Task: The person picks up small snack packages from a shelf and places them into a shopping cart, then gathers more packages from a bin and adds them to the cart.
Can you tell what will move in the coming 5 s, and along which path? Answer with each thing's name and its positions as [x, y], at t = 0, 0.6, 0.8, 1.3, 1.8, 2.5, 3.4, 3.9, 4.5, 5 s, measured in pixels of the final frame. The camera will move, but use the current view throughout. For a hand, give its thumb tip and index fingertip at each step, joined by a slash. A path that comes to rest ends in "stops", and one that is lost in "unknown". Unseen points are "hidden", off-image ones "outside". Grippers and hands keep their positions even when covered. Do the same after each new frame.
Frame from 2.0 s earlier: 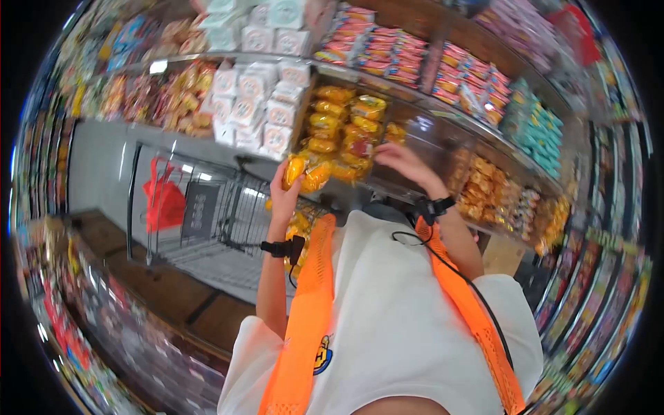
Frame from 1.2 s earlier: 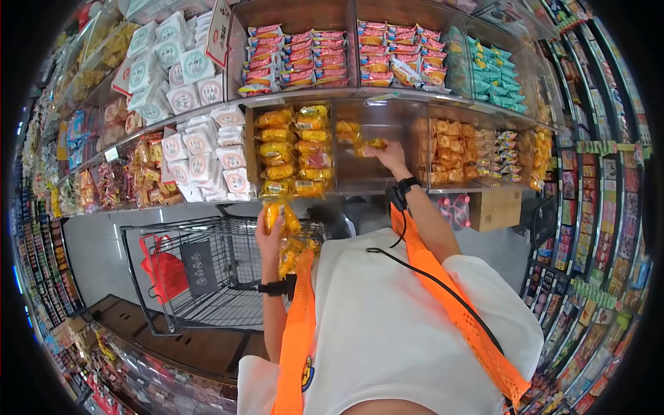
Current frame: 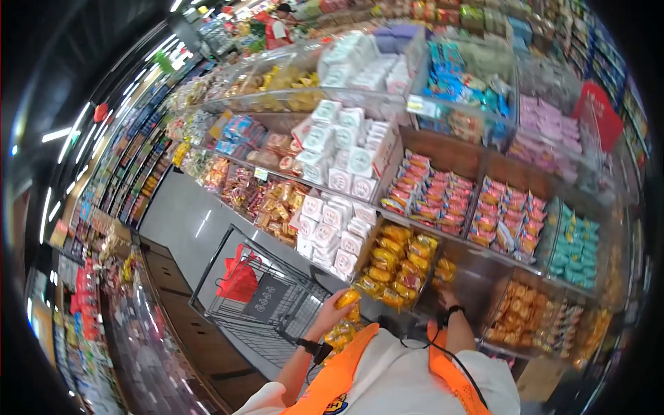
yellow wrapped snack cake: [353, 310] [368, 300] [383, 306] [376, 326] [379, 325] [393, 311] [455, 303] [432, 292] stops
yellow wrapped snack cake: [348, 299] [365, 287] [383, 288] [384, 309] [384, 306] [381, 316] [371, 302] [372, 304] [410, 303] [432, 312]
left hand: [354, 305]/[352, 291] [368, 297]/[366, 278] [384, 300]/[384, 280] [380, 321]/[387, 302] [382, 320]/[386, 301] [379, 330]/[388, 310] [374, 311]/[376, 294] [375, 312]/[371, 297] [413, 309]/[414, 293] [426, 317]/[431, 298]
right hand: [438, 290]/[440, 287] [463, 279]/[471, 268] [420, 292]/[421, 279] [391, 319]/[389, 298] [396, 315]/[397, 300] [398, 320]/[393, 302] [458, 309]/[468, 302] [437, 294]/[438, 294] [444, 298]/[446, 298] [445, 310]/[440, 306]

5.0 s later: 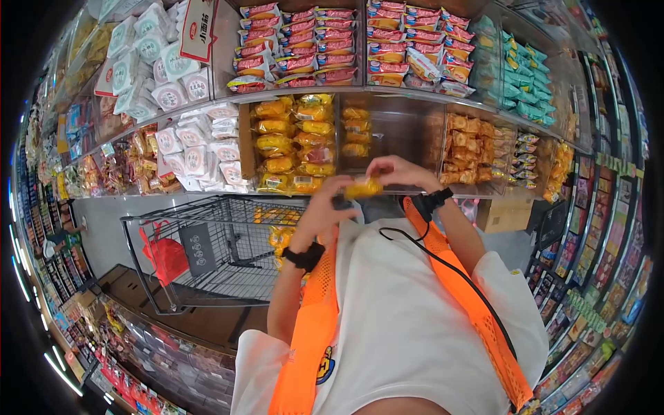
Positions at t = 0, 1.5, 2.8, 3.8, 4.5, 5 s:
yellow wrapped snack cake: [362, 189] hidden hidden [357, 164] stops
yellow wrapped snack cake: hidden hidden [314, 200] [385, 135] [386, 115] [386, 114]
yellow wrapped snack cake: hidden hidden [306, 231] [291, 223] [302, 207] [335, 184]
left hand: [356, 206]/[352, 180] [282, 230]/[275, 220] [300, 228]/[317, 211] [294, 216]/[298, 203] [311, 217]/[308, 206] [331, 189]/[330, 178]
right hand: [377, 181]/[369, 177] [359, 163]/[360, 168] [314, 225]/[303, 188] [394, 131]/[394, 134] [390, 120]/[391, 121] [383, 130]/[379, 132]

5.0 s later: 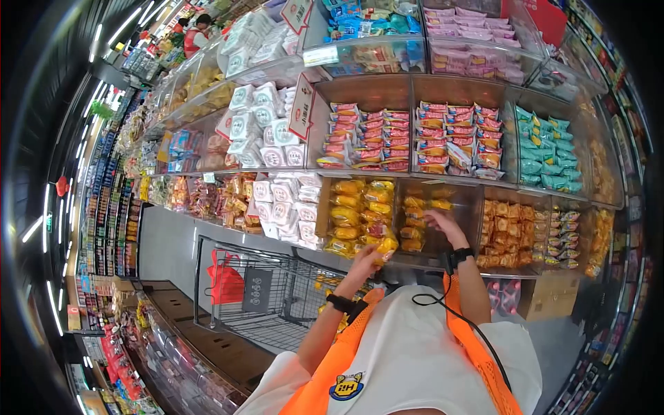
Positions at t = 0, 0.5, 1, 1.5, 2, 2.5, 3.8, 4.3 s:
yellow wrapped snack cake: [384, 249] [434, 227] [440, 223] [438, 215] stops
left hand: [379, 250]/[381, 245] [378, 248]/[376, 234] [358, 277]/[355, 270] [360, 288]/[353, 281] [342, 292]/[341, 286] [323, 322]/[326, 320] [345, 310]/[346, 307] [337, 301]/[323, 297]
right hand: [428, 212]/[426, 214] [432, 225]/[437, 221] [441, 223]/[443, 223] [438, 216]/[441, 214] [442, 214]/[449, 213] [454, 225]/[454, 224] [442, 221]/[454, 211] [446, 243]/[449, 237]

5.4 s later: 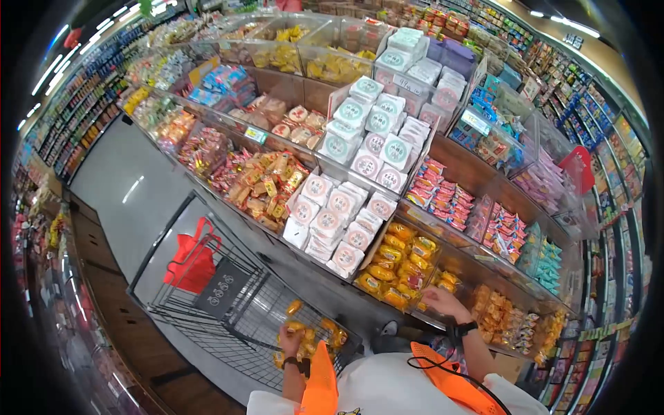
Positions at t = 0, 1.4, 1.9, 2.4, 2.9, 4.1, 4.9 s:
yellow wrapped snack cake: hidden [469, 290] [451, 303] [443, 295] hidden [443, 293] [443, 293]
yellow wrapped snack cake: hidden [388, 304] [399, 312] [411, 315] [422, 329] [443, 300] [435, 302]
yellow wrapped snack cake: hidden [372, 293] [383, 304] [394, 305] [414, 313] [394, 326] [395, 333]
left hand: [301, 331]/[289, 325] [368, 308]/[375, 293] [383, 318]/[384, 303] [398, 320]/[392, 306] [419, 323]/[410, 306] [396, 327]/[379, 307] [394, 334]/[381, 318]
right hand: [425, 301]/[423, 294] [469, 292]/[469, 284] [448, 297]/[448, 300] [437, 296]/[435, 297] [440, 295]/[434, 295] [443, 303]/[444, 303] [445, 295]/[445, 297]

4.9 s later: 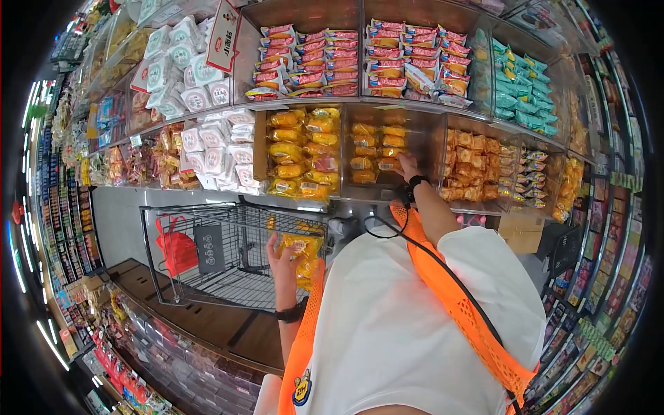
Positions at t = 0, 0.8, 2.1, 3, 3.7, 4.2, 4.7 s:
yellow wrapped snack cake: [298, 245] [316, 216] [394, 174] hidden hidden hidden [393, 177]
yellow wrapped snack cake: hidden hidden hidden hidden [292, 247] [271, 249] [233, 226]
yellow wrapped snack cake: hidden hidden hidden hidden [289, 252] [267, 255] [222, 235]
left hand: [292, 248]/[277, 234] [312, 223]/[304, 223] [318, 290]/[320, 292] [285, 261]/[276, 250] [298, 248]/[286, 246] [275, 252]/[265, 255] [230, 236]/[218, 229]
right hand: [396, 154]/[401, 155] [345, 193]/[335, 180] [393, 177]/[399, 175] [384, 206]/[393, 200] [383, 215]/[403, 192] [378, 221]/[397, 191] [292, 215]/[289, 197]

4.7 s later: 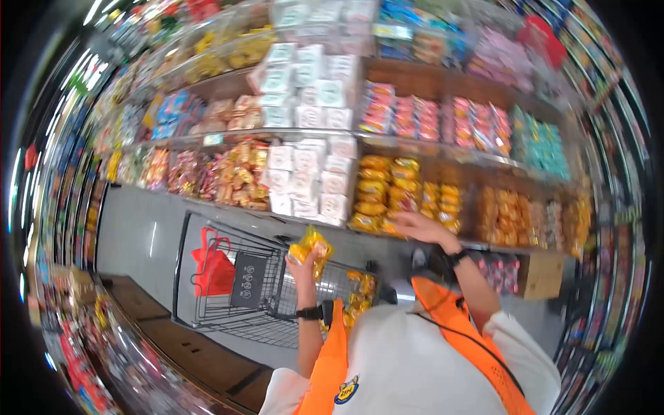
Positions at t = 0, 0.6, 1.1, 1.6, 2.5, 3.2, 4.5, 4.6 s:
yellow wrapped snack cake: [449, 225] [449, 225] [447, 229] [439, 234] [448, 225] stops
yellow wrapped snack cake: [316, 245] [461, 203] [453, 230] [447, 230] [454, 193] [463, 199] [461, 200] [462, 193]
yellow wrapped snack cake: [301, 252] [377, 225] [396, 228] [397, 229] [379, 237] [379, 242] [392, 240] [393, 241]
left hand: [316, 252]/[293, 248] [390, 228]/[378, 219] [409, 231]/[396, 225] [408, 233]/[398, 226] [390, 243]/[380, 236] [389, 246]/[381, 240] [405, 245]/[395, 240] [406, 245]/[396, 240]
right hand: [396, 232]/[391, 218] [461, 215]/[462, 199] [458, 236]/[453, 231] [444, 235]/[443, 235] [457, 196]/[454, 200] [459, 195]/[458, 197] [459, 203]/[460, 205] [461, 198]/[462, 201]

